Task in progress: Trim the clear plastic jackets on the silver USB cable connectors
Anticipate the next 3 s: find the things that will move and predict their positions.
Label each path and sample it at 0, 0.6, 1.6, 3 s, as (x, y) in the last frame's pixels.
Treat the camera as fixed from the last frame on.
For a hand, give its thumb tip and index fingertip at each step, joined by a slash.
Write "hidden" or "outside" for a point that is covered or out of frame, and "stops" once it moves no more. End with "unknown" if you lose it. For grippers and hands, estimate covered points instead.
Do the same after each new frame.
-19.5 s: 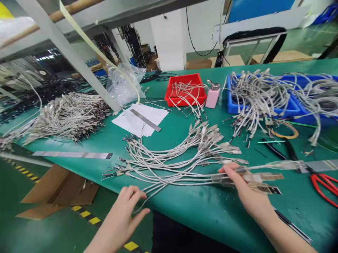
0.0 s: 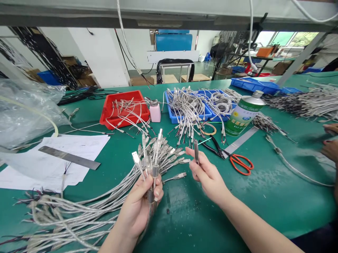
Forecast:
small bunch of silver USB cables: (152, 176) (151, 177) (157, 181) (169, 190)
silver utility knife: (197, 156) (196, 158) (194, 157) (196, 168)
left hand: (155, 175)/(152, 178) (158, 179)/(156, 180) (166, 183)/(164, 177) (181, 198)/(178, 190)
right hand: (192, 162)/(186, 150) (191, 161)/(188, 143) (190, 162)/(188, 168) (185, 173)/(185, 178)

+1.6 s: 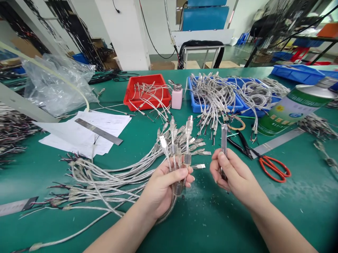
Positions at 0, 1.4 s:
small bunch of silver USB cables: (178, 166) (190, 177)
silver utility knife: (224, 149) (224, 160)
left hand: (189, 170)/(186, 164) (205, 189)/(200, 180)
right hand: (218, 153)/(213, 160) (212, 164)/(208, 169)

